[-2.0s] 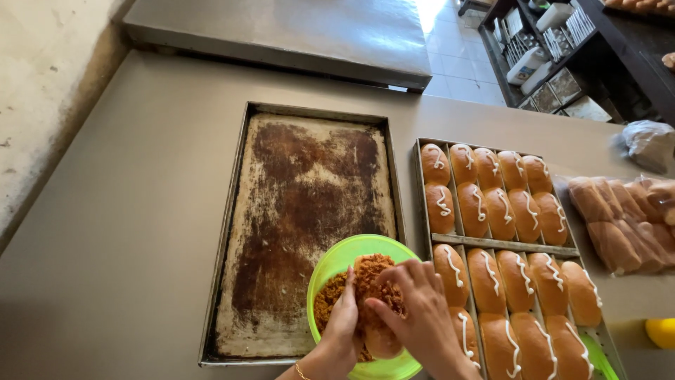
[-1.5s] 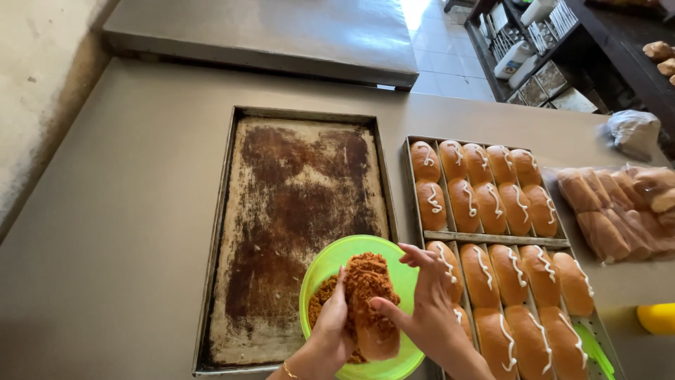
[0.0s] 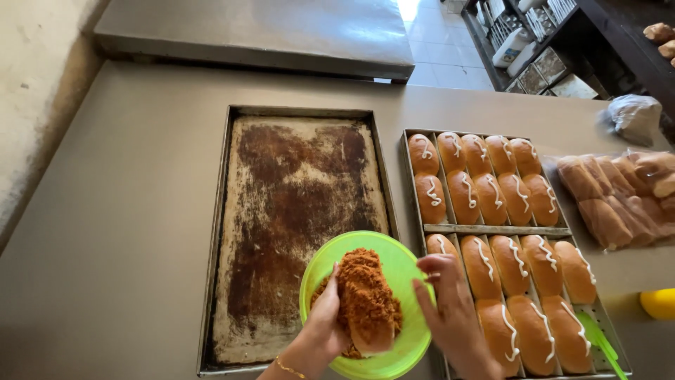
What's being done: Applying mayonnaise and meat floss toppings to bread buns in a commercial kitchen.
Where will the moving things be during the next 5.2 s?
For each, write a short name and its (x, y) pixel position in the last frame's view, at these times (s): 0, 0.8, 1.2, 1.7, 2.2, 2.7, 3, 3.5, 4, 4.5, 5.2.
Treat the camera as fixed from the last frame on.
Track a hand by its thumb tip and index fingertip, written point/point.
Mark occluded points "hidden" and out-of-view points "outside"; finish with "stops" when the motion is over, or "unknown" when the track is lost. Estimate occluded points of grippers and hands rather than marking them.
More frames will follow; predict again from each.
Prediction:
left hand: (335, 267)/(366, 271) (335, 267)/(362, 273) (329, 271)/(359, 271) (326, 272)/(363, 275) (324, 272)/(357, 277) (330, 276)/(358, 273) (329, 276)/(357, 273) (325, 270)/(360, 275) (327, 268)/(362, 269) (330, 269)/(358, 266) (349, 269)/(379, 274)
right hand: (407, 291)/(415, 267) (363, 314)/(361, 306) (410, 310)/(399, 293) (385, 318)/(380, 306) (384, 318)/(382, 298) (389, 310)/(385, 299) (394, 315)/(386, 301) (387, 323)/(375, 308) (398, 326)/(395, 317) (361, 317)/(391, 278) (378, 276)/(399, 241)

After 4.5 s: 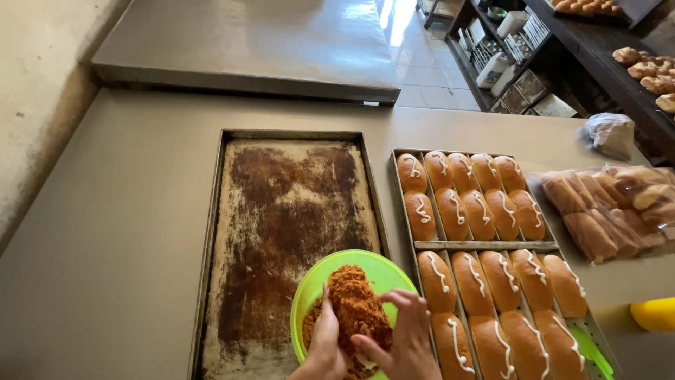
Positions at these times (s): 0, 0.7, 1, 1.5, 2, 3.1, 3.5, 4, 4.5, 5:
floss-coated bread bun: (358, 311) (365, 325) (362, 321) (362, 318) (363, 313) (362, 324) (359, 323) (360, 319) (356, 319) (357, 312)
left hand: (320, 288)/(348, 285) (339, 288)/(369, 292) (334, 284)/(360, 289) (335, 282)/(359, 292) (335, 283)/(355, 296) (341, 286)/(367, 293) (335, 288)/(364, 294) (335, 285)/(363, 290) (333, 285)/(362, 288) (329, 282)/(358, 286)
right hand: (351, 337)/(380, 296) (367, 294)/(387, 259) (374, 288)/(390, 255) (365, 297)/(391, 254) (373, 278)/(388, 243) (346, 284)/(337, 241) (344, 305)/(339, 250) (349, 314)/(354, 256) (347, 333)/(357, 265) (347, 356)/(373, 278)

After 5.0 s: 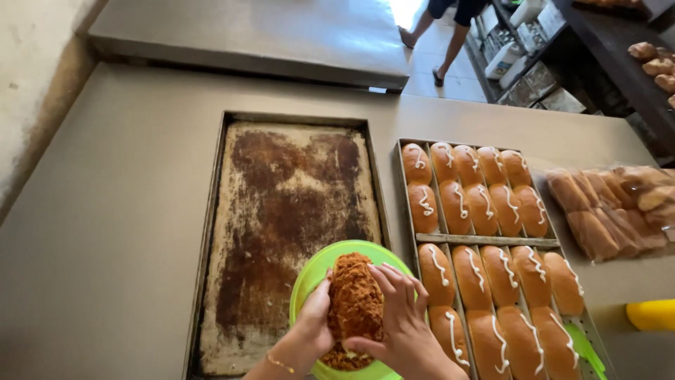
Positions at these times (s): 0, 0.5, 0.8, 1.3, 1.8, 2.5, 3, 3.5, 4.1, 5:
floss-coated bread bun: (355, 301) (358, 300) (356, 299) (356, 297) (357, 299) (362, 305) (361, 310) (364, 315) (374, 291) (394, 293)
left hand: (329, 270)/(357, 274) (327, 267)/(359, 271) (326, 267)/(355, 271) (324, 264)/(355, 268) (334, 272)/(360, 273) (338, 272)/(361, 272) (341, 274)/(364, 275) (345, 276)/(370, 286) (332, 267)/(370, 266) (361, 280)/(357, 253)
right hand: (344, 343)/(374, 268) (346, 340)/(380, 281) (364, 325)/(401, 266) (351, 343)/(383, 276) (379, 323)/(409, 266) (382, 307)/(410, 257) (393, 285)/(406, 247) (393, 271)/(408, 239) (371, 351)/(430, 311) (393, 342)/(452, 305)

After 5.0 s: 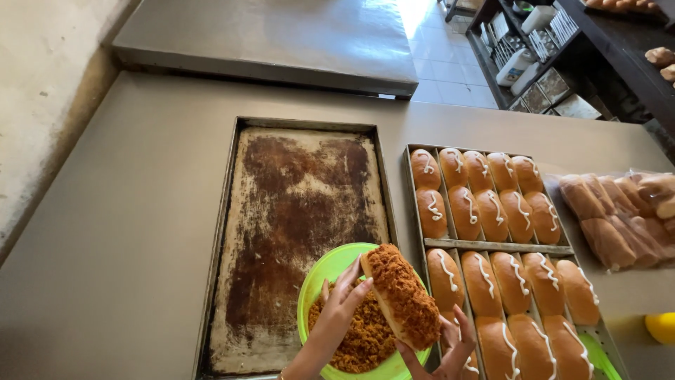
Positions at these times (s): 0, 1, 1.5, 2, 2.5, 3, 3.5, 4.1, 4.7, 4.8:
floss-coated bread bun: (401, 297) (396, 297) (393, 299) (390, 293) (381, 295) (381, 297) (381, 300) (385, 301) (379, 290) (381, 295)
left hand: (369, 282)/(364, 256) (369, 279)/(361, 256) (375, 281)/(357, 253) (393, 317)/(357, 254) (352, 284)/(356, 253) (351, 278)/(363, 255) (351, 277)/(374, 256) (351, 270)/(372, 248) (339, 291)/(370, 264) (340, 296)/(370, 269)
right hand: (400, 345)/(460, 309) (395, 347)/(453, 311) (392, 351)/(447, 312) (384, 346)/(444, 305) (366, 349)/(433, 303) (364, 344)/(424, 282) (388, 314)/(430, 263) (387, 294)/(426, 244) (383, 364)/(437, 317) (389, 356)/(441, 314)

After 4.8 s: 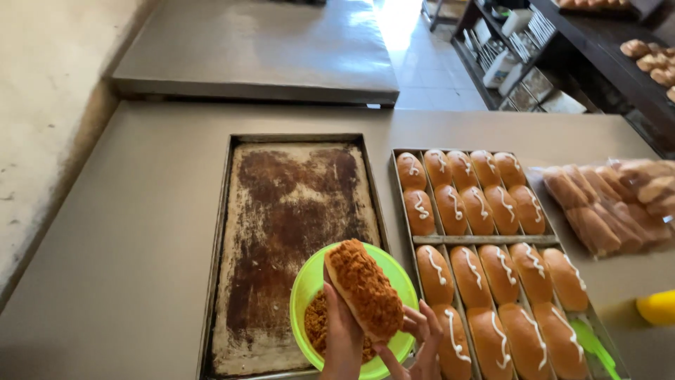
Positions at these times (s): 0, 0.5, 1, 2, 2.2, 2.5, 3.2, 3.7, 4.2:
floss-coated bread bun: (364, 289) (369, 288) (353, 289) (357, 282) (358, 288) (363, 291) (350, 291) (356, 285) (368, 282)
left hand: (324, 291)/(353, 266) (334, 285)/(358, 264) (315, 275)/(346, 266) (321, 261)/(356, 254) (326, 264)/(354, 258) (329, 269)/(363, 265) (320, 263)/(352, 267) (324, 263)/(354, 262) (329, 269)/(359, 261)
right hand: (376, 347)/(422, 304) (383, 339)/(432, 293) (408, 314)/(410, 286) (394, 333)/(385, 296) (391, 327)/(388, 290) (396, 324)/(390, 284) (396, 336)/(390, 307) (391, 345)/(385, 309) (399, 348)/(431, 307)

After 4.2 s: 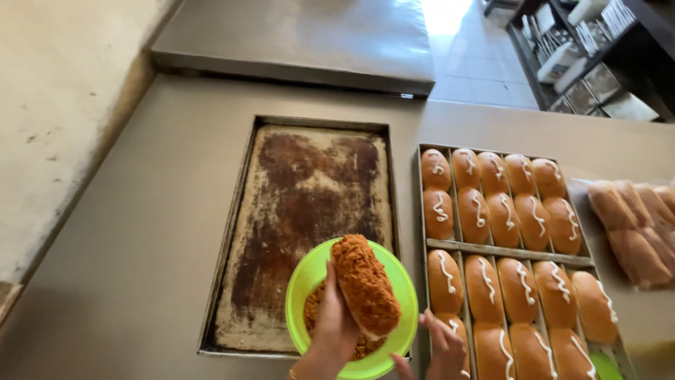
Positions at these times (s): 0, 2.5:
floss-coated bread bun: (365, 285) (227, 226)
left hand: (326, 267)/(360, 261) (183, 187)/(233, 200)

